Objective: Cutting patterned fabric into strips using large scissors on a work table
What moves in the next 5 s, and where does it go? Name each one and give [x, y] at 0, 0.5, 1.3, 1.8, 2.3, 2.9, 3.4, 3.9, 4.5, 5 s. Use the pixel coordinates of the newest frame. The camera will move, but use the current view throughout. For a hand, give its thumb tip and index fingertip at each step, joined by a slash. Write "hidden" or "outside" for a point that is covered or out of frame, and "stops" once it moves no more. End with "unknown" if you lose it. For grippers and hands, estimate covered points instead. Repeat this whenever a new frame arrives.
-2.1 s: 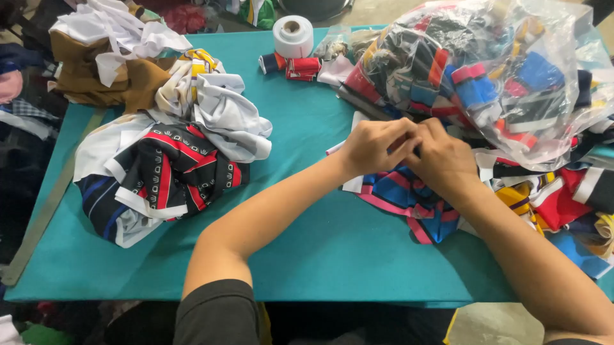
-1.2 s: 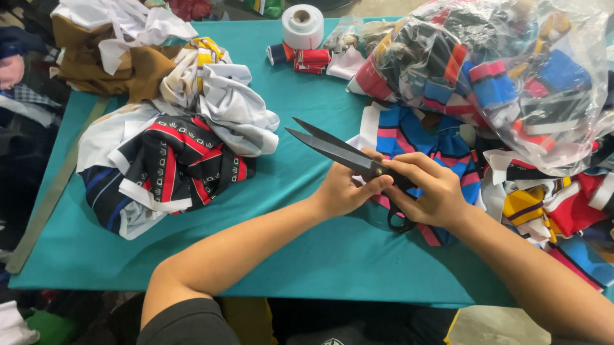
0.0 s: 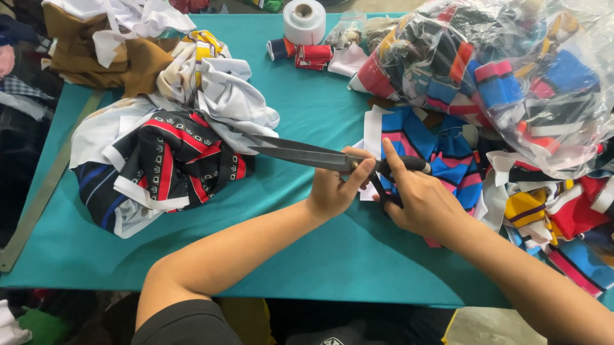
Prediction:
large black scissors: [347, 163] [351, 172] [416, 120] [425, 110] [420, 120] [446, 109] [462, 107] [454, 107] [449, 108] [464, 104]
blue and pink striped fabric: [427, 158] [427, 158] [408, 176] [396, 168] [380, 164] [384, 171] [375, 161] [377, 150] [368, 148] [369, 154]
left hand: [371, 159]/[374, 163] [378, 168]/[384, 158] [378, 166]/[378, 143] [358, 139]/[350, 114] [322, 112]/[319, 96] [346, 130]/[349, 110] [335, 162]/[349, 129] [351, 154]/[363, 136] [388, 182]/[372, 171] [355, 147]/[361, 139]
right hand: [388, 201]/[387, 140] [386, 200]/[386, 144] [385, 180]/[413, 133] [404, 163]/[429, 121] [398, 177]/[415, 128] [409, 161]/[453, 104] [418, 158]/[466, 106] [412, 158]/[457, 109] [423, 152]/[453, 109] [429, 148]/[463, 103]

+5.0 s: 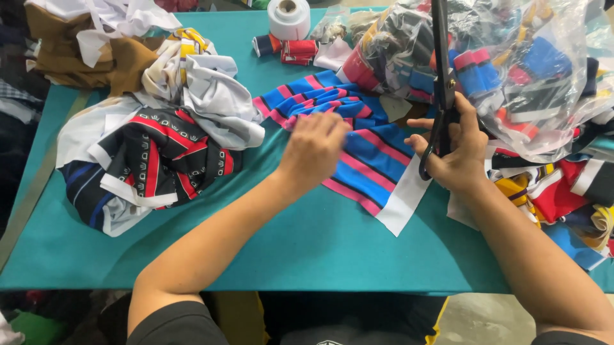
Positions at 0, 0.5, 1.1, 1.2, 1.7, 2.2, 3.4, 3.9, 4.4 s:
large black scissors: [444, 90] [424, 99] [435, 92] [436, 92] [428, 96] [426, 99] [385, 115] [384, 113] [409, 103]
blue and pink striped fabric: [355, 144] [346, 128] [342, 132] [342, 131] [339, 132] [343, 148] [345, 163] [348, 173] [348, 141]
left hand: [341, 137]/[346, 129] [358, 176]/[365, 163] [389, 229]/[400, 203] [389, 216]/[396, 187] [381, 192]/[380, 194] [386, 211]/[379, 193] [325, 126]/[314, 84] [345, 136]/[337, 117] [335, 85]/[321, 71]
right hand: [412, 136]/[443, 89] [400, 143]/[429, 99] [405, 138]/[436, 92] [405, 137]/[436, 93] [401, 139]/[432, 96] [399, 141]/[426, 99] [376, 166]/[394, 118] [376, 162]/[394, 115] [385, 155]/[414, 108]

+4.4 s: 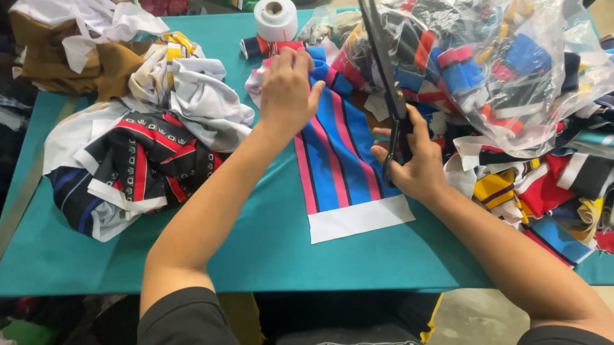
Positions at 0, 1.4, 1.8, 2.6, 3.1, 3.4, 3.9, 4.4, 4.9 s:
large black scissors: [395, 101] [379, 102] [382, 102] [392, 97] [402, 96] [372, 110] [387, 100] [362, 117] [364, 115]
blue and pink striped fabric: [338, 139] [320, 114] [316, 106] [320, 105] [322, 106] [316, 103] [317, 101] [309, 99] [305, 102]
left hand: [323, 83]/[309, 69] [316, 132]/[307, 131] [330, 147]/[346, 130] [336, 143]/[343, 136] [333, 147]/[346, 136] [321, 132]/[343, 122] [349, 161]/[359, 131] [332, 149]/[351, 137] [343, 145]/[350, 139]
right hand: [373, 152]/[401, 105] [370, 151]/[389, 106] [371, 150]/[392, 105] [376, 143]/[401, 100] [380, 143]/[412, 95] [367, 159]/[385, 109] [372, 148]/[398, 101] [359, 168]/[374, 114] [364, 166]/[377, 111]

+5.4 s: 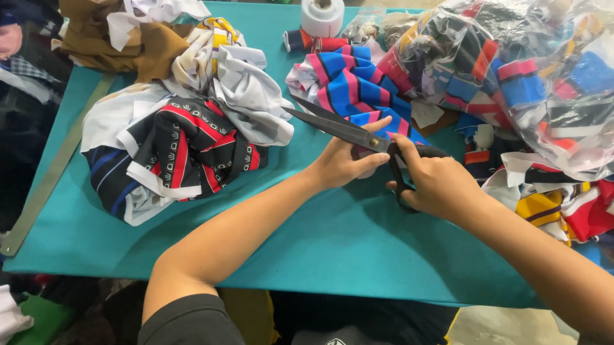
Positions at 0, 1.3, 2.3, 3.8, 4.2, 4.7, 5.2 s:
large black scissors: [371, 143] [420, 139] [431, 146] [439, 133] [490, 112] [467, 127] [422, 141]
blue and pink striped fabric: [353, 96] [353, 95] [373, 101] [369, 108] [371, 109] [364, 94] [357, 84]
left hand: [386, 159]/[389, 118] [374, 141]/[384, 110] [411, 147]/[426, 129] [403, 168]/[405, 126] [391, 171]/[410, 132] [372, 129]/[389, 114] [357, 107]/[379, 99]
right hand: [397, 187]/[394, 135] [473, 164]/[413, 152] [465, 166]/[412, 139] [435, 212]/[419, 147] [446, 188]/[459, 128] [457, 198]/[447, 133] [465, 180]/[407, 146]

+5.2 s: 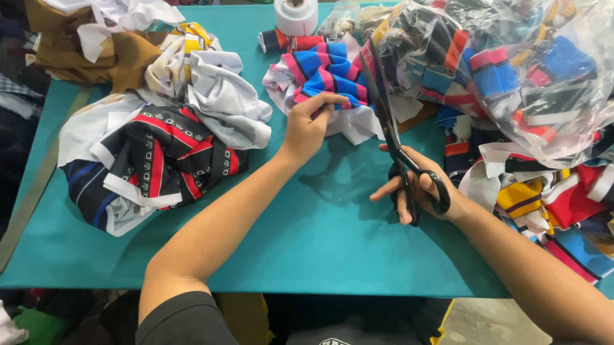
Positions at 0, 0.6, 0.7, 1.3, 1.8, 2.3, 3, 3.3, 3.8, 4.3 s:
large black scissors: [391, 140] [387, 139] [388, 139] [386, 142] [388, 141] [395, 143] [406, 137] [402, 148] [387, 152] [378, 156]
left hand: [330, 107]/[351, 99] [337, 100]/[344, 81] [347, 105]/[358, 89] [329, 84]/[331, 63] [332, 85]/[330, 68] [333, 89]/[340, 64] [339, 88]/[343, 73] [322, 80]/[322, 59] [327, 82]/[321, 52] [338, 94]/[332, 58]
right hand: [432, 179]/[380, 145] [435, 168]/[380, 151] [438, 162]/[379, 153] [430, 170]/[378, 158] [430, 169]/[380, 157] [454, 176]/[392, 147] [466, 162]/[396, 150] [474, 162]/[399, 165] [450, 170]/[383, 169] [432, 191]/[373, 177]

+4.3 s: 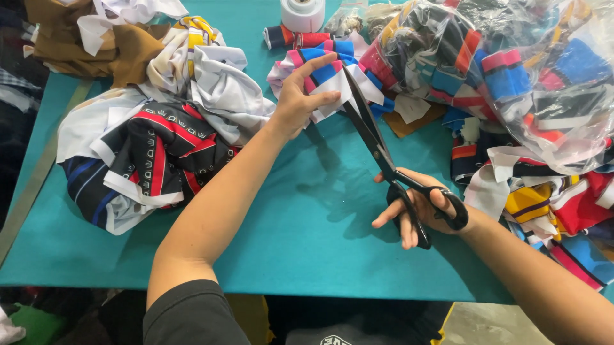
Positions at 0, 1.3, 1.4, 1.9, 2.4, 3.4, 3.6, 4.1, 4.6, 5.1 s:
left hand: [341, 94]/[336, 57] [349, 113]/[346, 61] [349, 113]/[346, 61] [349, 98]/[347, 63] [356, 110]/[353, 63] [348, 86]/[349, 62] [349, 89]/[349, 64] [357, 107]/[351, 63] [362, 114]/[349, 62] [362, 116]/[348, 60]
right hand: [438, 196]/[377, 180] [393, 202]/[370, 182] [390, 205]/[371, 182] [395, 200]/[371, 182] [387, 205]/[372, 185] [386, 204]/[373, 184] [386, 204]/[373, 185] [395, 210]/[368, 175] [403, 208]/[374, 166] [387, 204]/[376, 167]

